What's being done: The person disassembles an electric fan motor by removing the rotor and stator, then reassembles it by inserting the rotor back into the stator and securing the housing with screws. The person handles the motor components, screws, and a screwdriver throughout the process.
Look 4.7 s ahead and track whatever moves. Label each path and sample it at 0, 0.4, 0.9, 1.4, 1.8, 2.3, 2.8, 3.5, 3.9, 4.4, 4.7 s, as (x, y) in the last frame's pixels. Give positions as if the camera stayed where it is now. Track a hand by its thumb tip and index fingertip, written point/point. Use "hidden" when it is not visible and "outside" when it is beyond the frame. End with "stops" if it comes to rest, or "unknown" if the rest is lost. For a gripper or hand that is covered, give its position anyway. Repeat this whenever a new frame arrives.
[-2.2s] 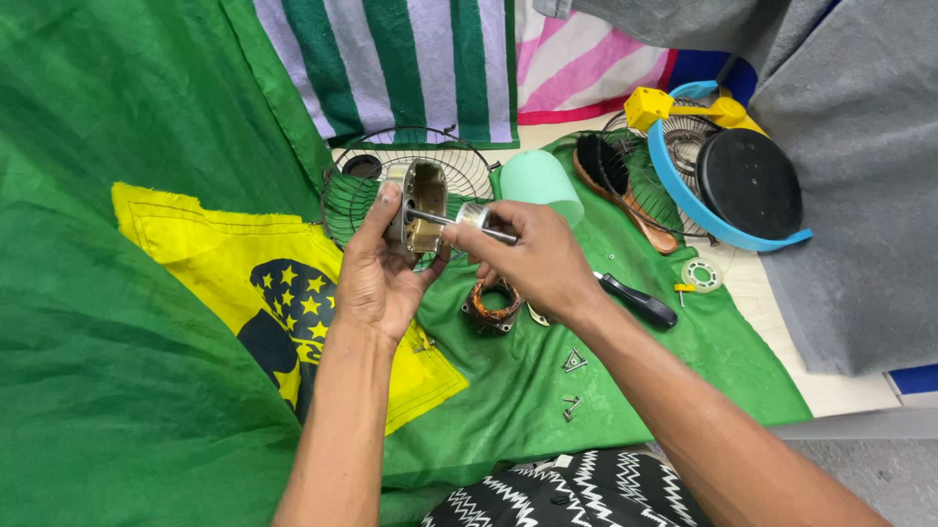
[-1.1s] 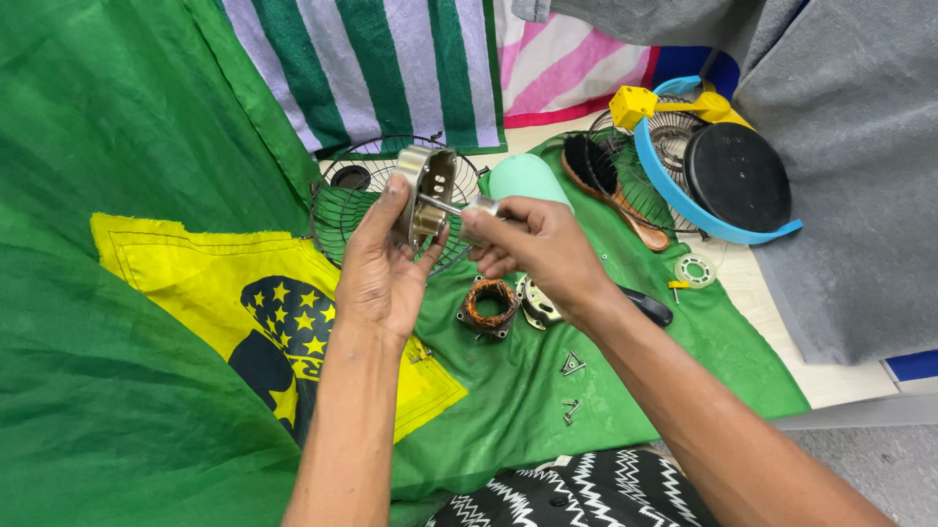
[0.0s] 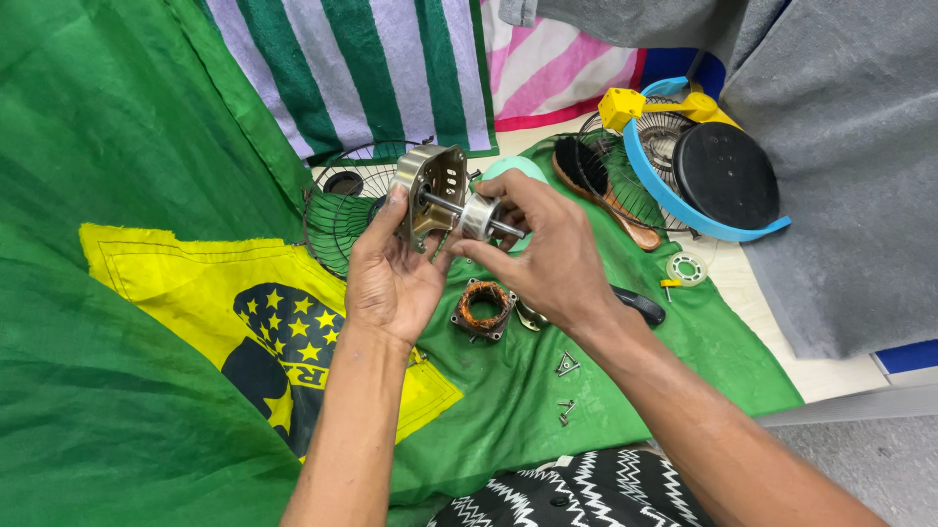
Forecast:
metal motor housing cup: (429, 195) (428, 239) (409, 281) (385, 291) (402, 314) (418, 319) (418, 311) (383, 290) (393, 293) (423, 303) (415, 307)
silver rotor with shaft: (476, 217) (469, 261) (412, 285) (377, 289) (400, 312) (408, 321) (405, 311) (392, 285) (398, 288) (426, 300) (416, 307)
left hand: (394, 195)/(411, 183) (405, 231)/(416, 227) (418, 304)/(396, 259) (415, 320)/(371, 276) (431, 338)/(353, 277) (432, 348)/(397, 294) (437, 336)/(398, 285) (362, 299)/(377, 285) (351, 302)/(393, 284) (372, 296)/(435, 296) (399, 298)/(422, 296)
right hand: (458, 249)/(487, 199) (450, 282)/(477, 250) (428, 329)/(434, 269) (436, 239)/(415, 238) (425, 293)/(427, 273) (451, 272)/(457, 250) (493, 269)/(494, 260) (511, 271)/(510, 264) (454, 319)/(470, 264) (452, 303)/(449, 280) (448, 313)/(443, 289)

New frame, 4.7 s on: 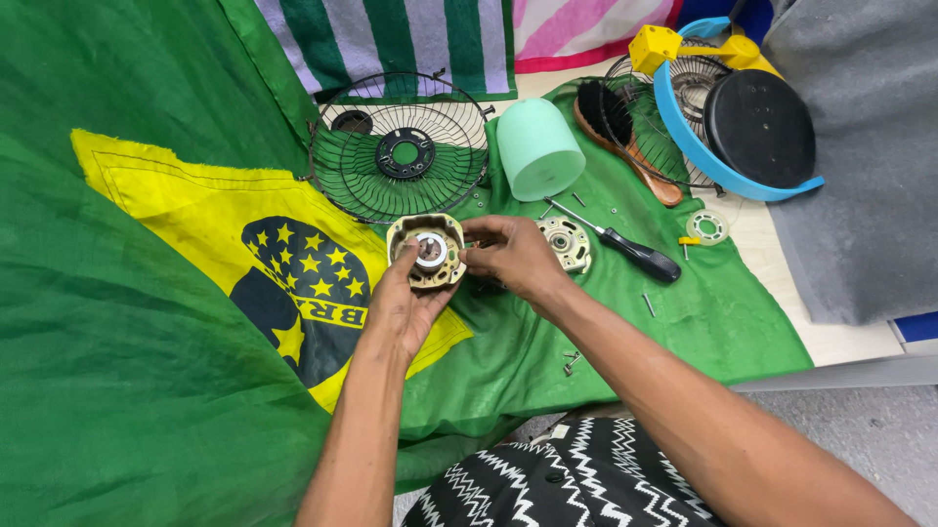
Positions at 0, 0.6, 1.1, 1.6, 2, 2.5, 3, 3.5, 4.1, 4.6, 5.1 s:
metal motor housing cup: (427, 250) (407, 247) (419, 251) (420, 239) (464, 219) (555, 179) (601, 170) (600, 180) (619, 191) (609, 182) (609, 168)
silver rotor with shaft: (428, 250) (410, 247) (422, 245) (420, 233) (468, 215) (579, 157) (626, 155) (625, 161) (640, 159) (642, 150) (643, 141)
copper-wound stator: (485, 265) (490, 254) (494, 212) (508, 177) (531, 166) (607, 136) (640, 149) (633, 152) (650, 157) (658, 135) (655, 140)
left hand: (411, 240)/(433, 240) (393, 244)/(413, 244) (405, 243)/(407, 232) (409, 241)/(400, 217) (464, 228)/(449, 191) (594, 218)/(538, 137) (650, 218)/(583, 126) (638, 224)/(584, 137) (654, 215)/(608, 143) (636, 215)/(597, 142) (646, 204)/(606, 111)
right hand: (461, 256)/(456, 232) (487, 282)/(491, 222) (510, 208)/(500, 202) (516, 177)/(510, 163) (526, 214)/(546, 122) (607, 194)/(609, 82) (649, 204)/(641, 96) (644, 205)/(633, 119) (662, 207)/(654, 116) (670, 184)/(652, 104) (671, 194)/(647, 107)

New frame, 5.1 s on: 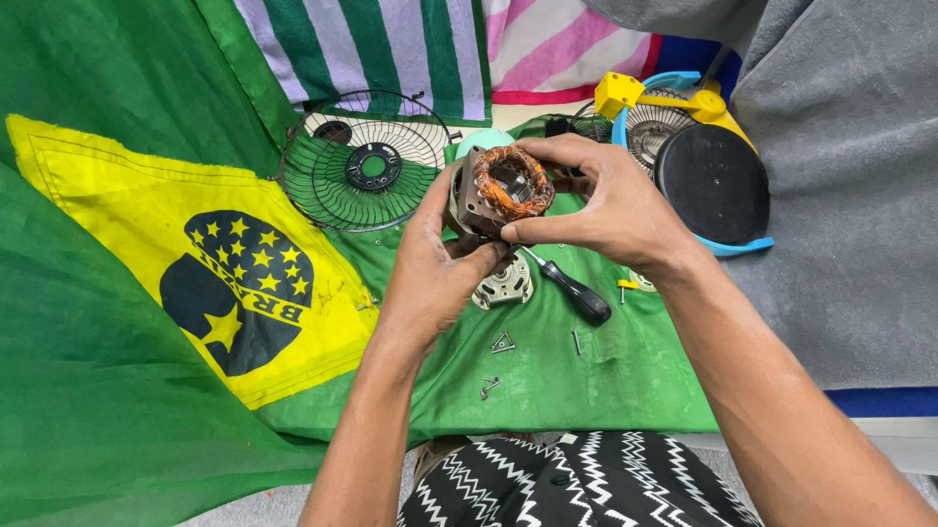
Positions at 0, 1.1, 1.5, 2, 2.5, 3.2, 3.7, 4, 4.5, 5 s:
metal motor housing cup: (472, 209) (455, 200) (449, 202) (436, 204) (441, 214) (442, 208) (446, 204) (445, 203) (445, 202) (453, 202)
silver rotor with shaft: (506, 187) (486, 195) (480, 197) (469, 199) (459, 204) (456, 200) (460, 198) (458, 198) (460, 203) (456, 208)
copper-wound stator: (504, 187) (490, 190) (483, 194) (471, 199) (458, 204) (455, 201) (459, 196) (458, 195) (463, 197) (455, 204)
left hand: (505, 248)/(474, 155) (490, 252)/(449, 150) (487, 252)/(446, 150) (481, 256)/(437, 154) (465, 267)/(424, 163) (464, 264)/(422, 160) (464, 265)/(423, 155) (464, 264)/(421, 154) (434, 224)/(422, 158) (427, 233)/(411, 157)
right hand: (513, 241)/(508, 155) (496, 250)/(497, 134) (494, 256)/(489, 133) (485, 259)/(474, 140) (478, 270)/(460, 141) (484, 263)/(461, 135) (486, 263)/(464, 132) (482, 262)/(465, 125) (486, 265)/(464, 134) (498, 268)/(474, 150)

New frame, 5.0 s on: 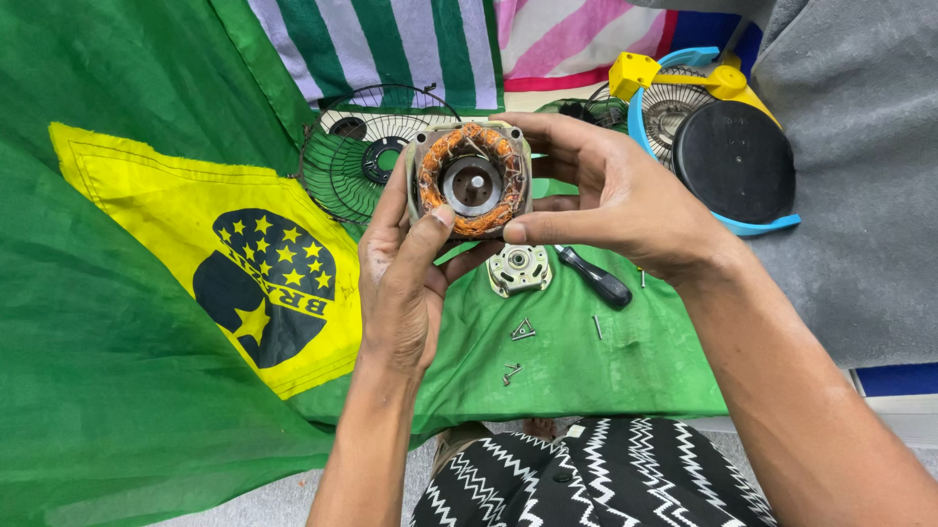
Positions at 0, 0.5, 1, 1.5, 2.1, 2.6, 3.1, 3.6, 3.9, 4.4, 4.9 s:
metal motor housing cup: (469, 180) (468, 193) (467, 204) (469, 216) (470, 247) (470, 244) (471, 244) (473, 244) (475, 243) (456, 254) (398, 267)
silver rotor with shaft: (472, 186) (471, 196) (473, 210) (471, 220) (474, 249) (471, 251) (474, 248) (476, 248) (479, 247) (454, 245) (386, 246)
copper-wound stator: (471, 181) (471, 191) (470, 207) (471, 218) (473, 248) (470, 247) (473, 246) (475, 246) (476, 244) (454, 245) (389, 250)
left hand: (444, 211)/(427, 138) (446, 218)/(426, 150) (452, 214)/(455, 184) (454, 228)/(456, 195) (460, 245)/(463, 242) (455, 251)/(446, 244) (460, 251)/(448, 248) (462, 248)/(448, 244) (470, 241)/(466, 238) (426, 240)/(444, 245) (356, 239)/(385, 260)
right hand: (515, 243)/(488, 128) (533, 175)/(502, 155) (515, 207)/(491, 180) (516, 217)/(494, 190) (505, 235)/(490, 226) (502, 240)/(486, 218) (505, 236)/(491, 222) (506, 240)/(491, 223) (507, 232)/(492, 222) (486, 219)/(472, 223) (394, 213)/(414, 233)

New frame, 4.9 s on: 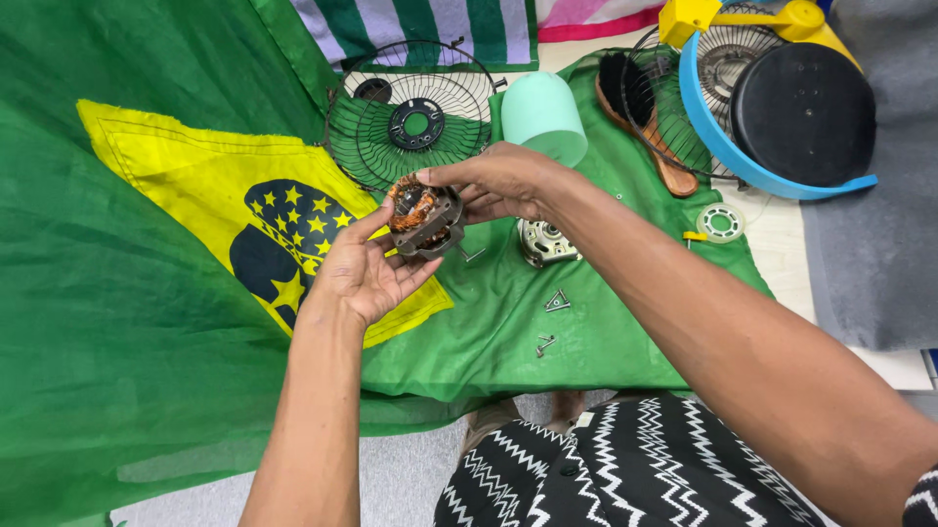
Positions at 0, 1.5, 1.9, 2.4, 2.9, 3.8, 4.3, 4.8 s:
metal motor housing cup: (431, 231) (454, 215) (456, 219) (461, 218) (456, 192) (447, 218) (437, 203) (437, 204)
silver rotor with shaft: (419, 209) (450, 201) (453, 209) (458, 209) (458, 194) (444, 215) (439, 191) (442, 193)
copper-wound stator: (422, 214) (449, 201) (453, 209) (457, 209) (456, 194) (443, 215) (437, 193) (439, 194)
perforated metal motor end cover: (548, 239) (548, 239) (548, 239) (548, 239) (548, 239) (548, 239) (537, 205) (407, 157)
left hand: (388, 202)/(418, 223) (423, 203)/(438, 207) (428, 209)/(442, 212) (435, 209)/(446, 213) (434, 196)/(444, 185) (419, 220)/(434, 214) (409, 192)/(425, 192) (412, 188)/(434, 186)
right hand: (426, 175)/(448, 195) (470, 174)/(471, 178) (470, 183)/(471, 189) (473, 186)/(478, 193) (482, 173)/(480, 168) (572, 177)/(577, 161) (535, 238)/(583, 174) (447, 206)/(482, 107)

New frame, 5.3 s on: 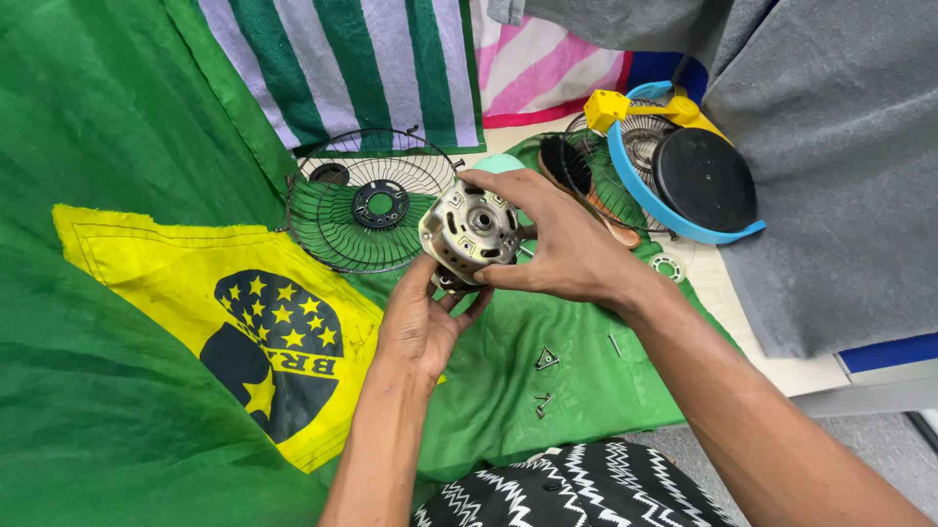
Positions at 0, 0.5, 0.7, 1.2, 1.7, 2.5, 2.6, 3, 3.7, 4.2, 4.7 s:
metal motor housing cup: (457, 277) (493, 273) (496, 269) (504, 271) (510, 276) (513, 278) (512, 280) (515, 284) (512, 291) stops
copper-wound stator: (456, 268) (489, 262) (491, 256) (499, 258) hidden hidden hidden hidden hidden hidden hidden
perforated metal motor end cover: (472, 230) (527, 224) (531, 219) (528, 228) (533, 232) (544, 231) (544, 233) (546, 238) (546, 247) stops
left hand: (435, 248)/(448, 241) (449, 247)/(477, 230) (448, 247)/(473, 238) (461, 239)/(501, 226) (463, 233)/(506, 222) (465, 233)/(503, 218) (471, 236)/(507, 220) (469, 243)/(503, 225) (468, 253)/(493, 233) stops
right hand: (482, 279)/(464, 174) (531, 269)/(507, 171) (536, 263)/(509, 167) (546, 269)/(508, 178) (564, 273)/(503, 177) (560, 277)/(522, 178) (560, 276)/(522, 177) (561, 281)/(524, 178) (563, 288)/(520, 186) stops

